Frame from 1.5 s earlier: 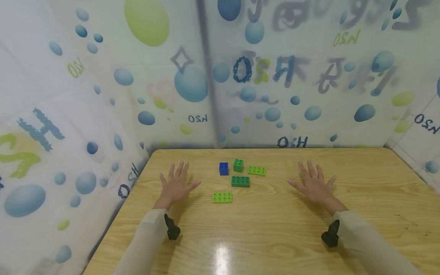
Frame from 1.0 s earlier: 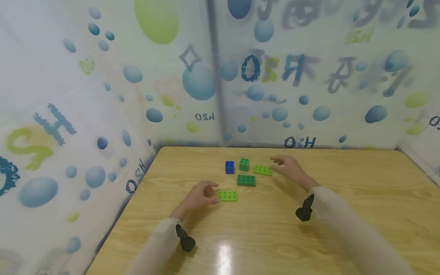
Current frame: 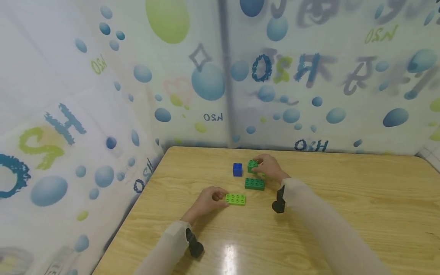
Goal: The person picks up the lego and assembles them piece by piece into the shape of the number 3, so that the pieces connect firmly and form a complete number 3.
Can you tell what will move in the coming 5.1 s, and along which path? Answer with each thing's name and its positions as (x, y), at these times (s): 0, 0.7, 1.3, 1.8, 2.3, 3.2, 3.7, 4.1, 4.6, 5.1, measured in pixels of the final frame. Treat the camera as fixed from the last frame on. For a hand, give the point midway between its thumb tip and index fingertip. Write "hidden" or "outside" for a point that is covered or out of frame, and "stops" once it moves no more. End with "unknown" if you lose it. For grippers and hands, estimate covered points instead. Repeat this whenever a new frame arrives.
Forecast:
green square 2x2 lego brick: (252, 167) (251, 171) (243, 192) (242, 194) (241, 195) stops
right hand: (249, 164) (246, 169) (238, 191) (237, 194) (236, 195) (235, 194) (250, 187) (257, 183) stops

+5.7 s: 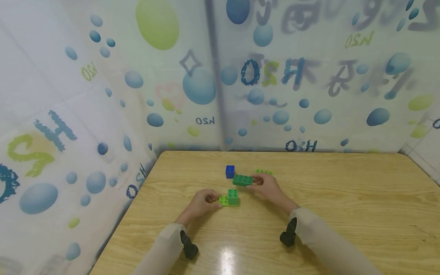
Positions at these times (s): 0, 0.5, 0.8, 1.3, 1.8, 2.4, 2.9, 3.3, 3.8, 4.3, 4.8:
dark green 2x4 lego brick: (243, 180) (229, 185) (227, 188) stops
right hand: (244, 182) (232, 186) (229, 188) (229, 191) stops

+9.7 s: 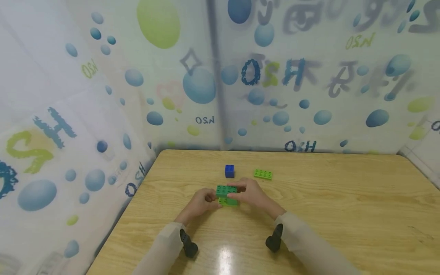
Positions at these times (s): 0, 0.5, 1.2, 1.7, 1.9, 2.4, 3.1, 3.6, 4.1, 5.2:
blue square 2x2 lego brick: (230, 171) (230, 171) (230, 171) (230, 171) (230, 171) (229, 170) (231, 169) (229, 173) (228, 178) (231, 185)
right hand: (224, 190) (224, 190) (234, 175) (230, 167) (229, 167) (226, 169) (227, 168) (225, 170) (224, 174) (226, 183)

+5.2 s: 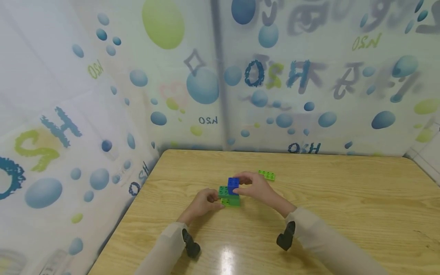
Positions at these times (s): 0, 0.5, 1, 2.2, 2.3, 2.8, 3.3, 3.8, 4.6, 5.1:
lime green flat 2x4 lego plate: (266, 176) (266, 176) (266, 176) (266, 176) (265, 175) (266, 175) (266, 175) (266, 175) (242, 170) (229, 179)
right hand: (229, 184) (229, 186) (229, 187) (263, 176) (267, 175) (268, 175) (266, 176) (266, 175) (243, 171) (230, 178)

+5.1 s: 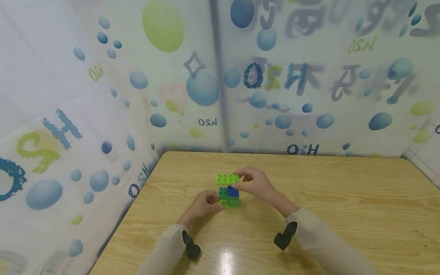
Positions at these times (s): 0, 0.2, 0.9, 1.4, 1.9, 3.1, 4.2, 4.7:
blue square 2x2 lego brick: (233, 191) (233, 191) (233, 191) (233, 191) (233, 191) (234, 191) (235, 187) (237, 182)
left hand: (218, 205) (218, 204) (218, 204) (218, 204) (218, 204) (217, 199) (217, 192) (221, 191)
right hand: (229, 179) (228, 181) (228, 182) (229, 183) (228, 184) (235, 191) (237, 192) (239, 189)

